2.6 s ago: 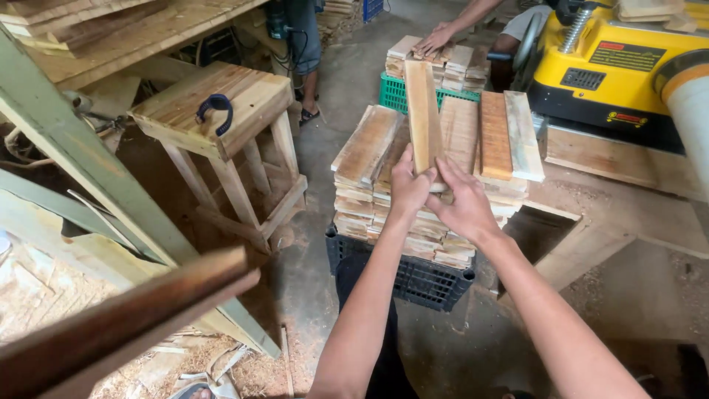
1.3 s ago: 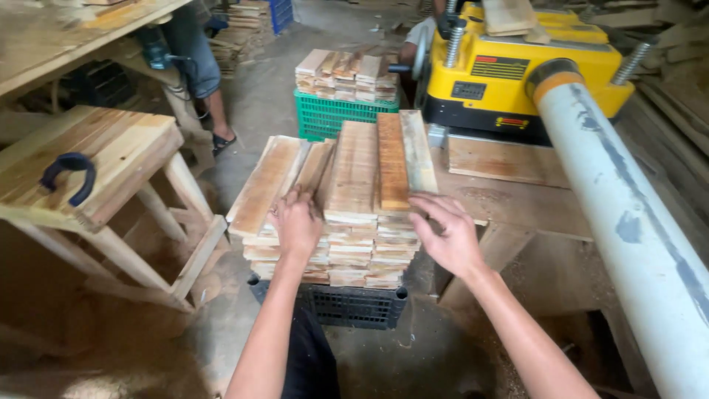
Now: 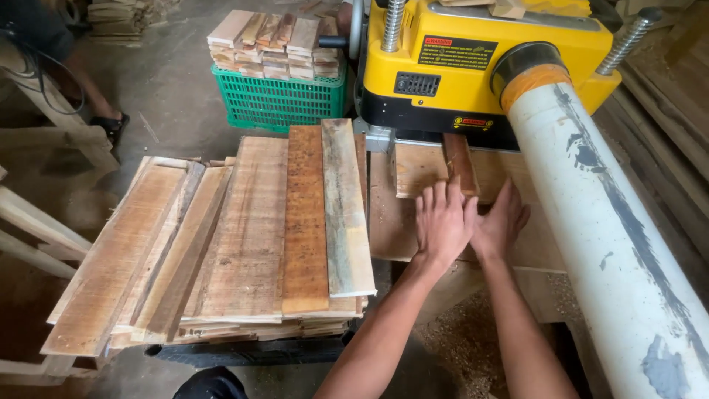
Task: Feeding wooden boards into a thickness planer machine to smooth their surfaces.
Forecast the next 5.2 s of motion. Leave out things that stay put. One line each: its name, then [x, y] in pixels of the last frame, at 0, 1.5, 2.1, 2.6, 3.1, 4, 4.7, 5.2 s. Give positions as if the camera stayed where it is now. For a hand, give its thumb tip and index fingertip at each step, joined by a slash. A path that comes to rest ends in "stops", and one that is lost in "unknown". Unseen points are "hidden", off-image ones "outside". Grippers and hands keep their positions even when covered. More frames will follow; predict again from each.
reddish-brown narrow board: [460, 166] [453, 288] [331, 239] [157, 248] [189, 238] [187, 248] stops
left hand: [475, 202]/[456, 181] [458, 359]/[433, 304] [353, 349]/[318, 282] [167, 302]/[141, 261] [201, 271]/[198, 238] [472, 242]/[470, 228] [461, 181]/[417, 156] [466, 173]/[435, 155]
right hand: [471, 201]/[509, 176] [434, 369]/[465, 325] [329, 394]/[341, 323] [151, 397]/[142, 296] [166, 383]/[160, 311] [465, 233]/[482, 219] [460, 182]/[490, 150] [464, 180]/[471, 155]

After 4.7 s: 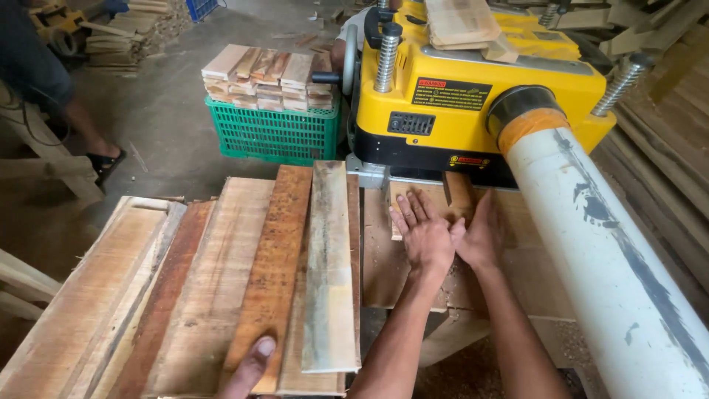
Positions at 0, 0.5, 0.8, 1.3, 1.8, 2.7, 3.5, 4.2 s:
orange-brown narrow board: [459, 193] [462, 195] [462, 202] [460, 230] [464, 292] [187, 264] [158, 287] [158, 287]
left hand: [463, 218]/[416, 192] [467, 211]/[434, 190] [466, 229]/[450, 207] [459, 269]/[448, 237] [468, 344]/[467, 310] [183, 330]/[179, 284] [331, 316]/[332, 291] [389, 318]/[383, 285]
right hand: [461, 219]/[491, 187] [465, 216]/[471, 190] [456, 226]/[470, 200] [464, 273]/[477, 243] [462, 356]/[479, 320] [170, 371]/[182, 307] [344, 320]/[354, 270] [470, 289]/[491, 274]

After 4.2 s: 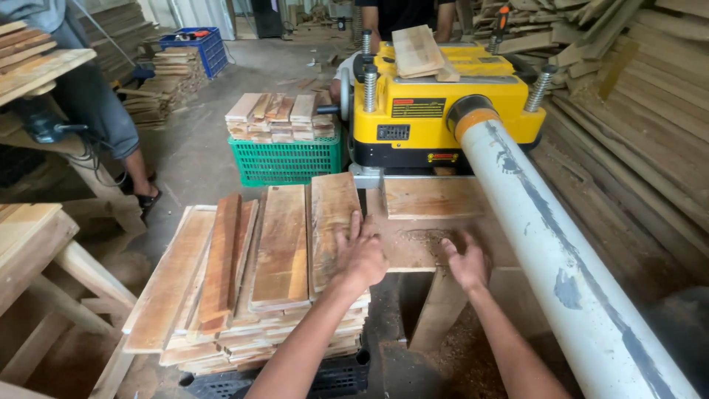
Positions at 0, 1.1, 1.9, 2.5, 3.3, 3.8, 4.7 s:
orange-brown narrow board: [445, 172] [442, 187] [429, 209] [317, 226] [229, 248] [231, 255] [231, 255]
left hand: [379, 257]/[375, 241] [442, 225]/[427, 187] [440, 255]/[443, 221] [325, 261]/[319, 225] [242, 283]/[254, 269] [368, 277]/[368, 255] [438, 236]/[426, 214]
right hand: [443, 244]/[460, 235] [432, 203]/[453, 182] [437, 255]/[452, 229] [329, 264]/[336, 241] [253, 311]/[260, 284] [377, 265]/[384, 234] [436, 229]/[462, 205]

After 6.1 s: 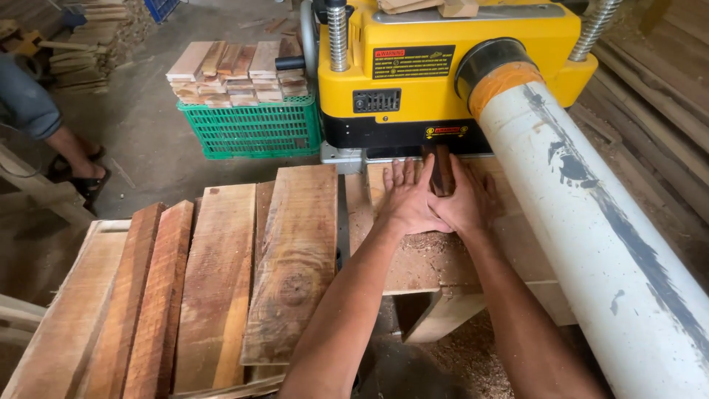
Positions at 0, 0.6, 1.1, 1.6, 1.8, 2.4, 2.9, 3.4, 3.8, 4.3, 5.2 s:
dark brown board with orange edge: [441, 170] [438, 185] [433, 191] [426, 250] [416, 292] [166, 321] [93, 330] [115, 330] stops
left hand: [449, 234]/[430, 156] [449, 254]/[449, 179] [436, 248]/[434, 197] [428, 336]/[429, 277] [428, 390]/[425, 321] outside/[164, 379] outside/[120, 367] outside/[172, 344] [202, 364]/[197, 326] [410, 290]/[410, 262] [463, 217]/[426, 168]
right hand: [424, 193]/[449, 155] [431, 216]/[445, 179] [429, 237]/[441, 195] [430, 343]/[437, 281] [424, 388]/[431, 315] outside/[169, 371] outside/[132, 381] outside [361, 311]/[381, 271] [427, 276]/[451, 253] [435, 204]/[451, 170]

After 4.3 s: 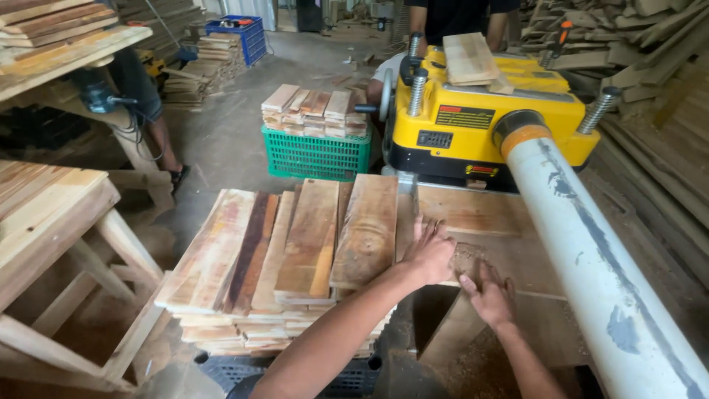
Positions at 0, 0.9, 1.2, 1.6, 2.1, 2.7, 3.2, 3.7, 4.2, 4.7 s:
mottled light brown board: hidden [475, 198] [472, 198] [463, 217] [370, 223] [252, 246] [244, 245] stops
left hand: [449, 265]/[451, 248] [494, 223]/[469, 188] [484, 215]/[472, 201] [471, 256]/[466, 237] [380, 260]/[362, 220] [256, 276]/[245, 248] [283, 275]/[286, 242] [455, 257]/[453, 243] [463, 216]/[446, 206] [479, 205]/[453, 188]
right hand: [460, 269]/[480, 260] [471, 220]/[487, 198] [467, 231]/[481, 211] [459, 268]/[477, 247] [373, 295]/[387, 255] [252, 342]/[257, 304] [284, 317]/[293, 283] [462, 253]/[477, 242] [464, 221]/[490, 211] [473, 209]/[498, 179]

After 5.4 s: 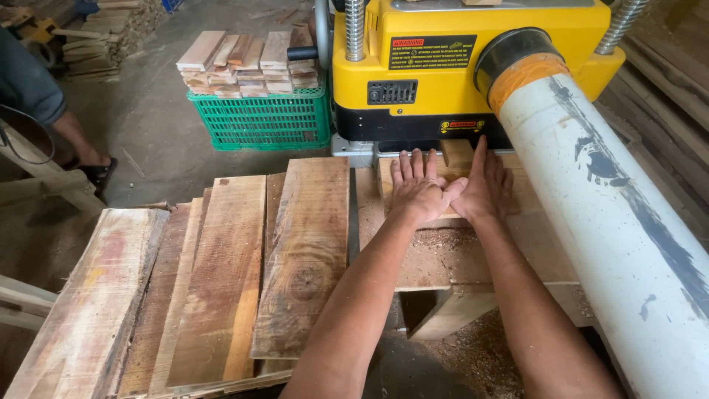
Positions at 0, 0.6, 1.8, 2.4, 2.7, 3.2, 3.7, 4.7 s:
golden tan narrow board: [456, 156] [457, 164] [429, 253] [117, 354] [66, 374] [94, 352] [104, 330] [104, 330]
left hand: [467, 183]/[431, 154] [470, 184]/[436, 155] [454, 289]/[439, 268] [167, 346]/[164, 300] [139, 367]/[131, 323] [135, 344]/[142, 313] [337, 306]/[339, 283] [461, 177]/[420, 157]
right hand: [452, 184]/[485, 137] [462, 185]/[480, 149] [437, 304]/[448, 262] outside/[186, 335] outside/[144, 384] outside [412, 274]/[437, 242] [452, 177]/[488, 134]

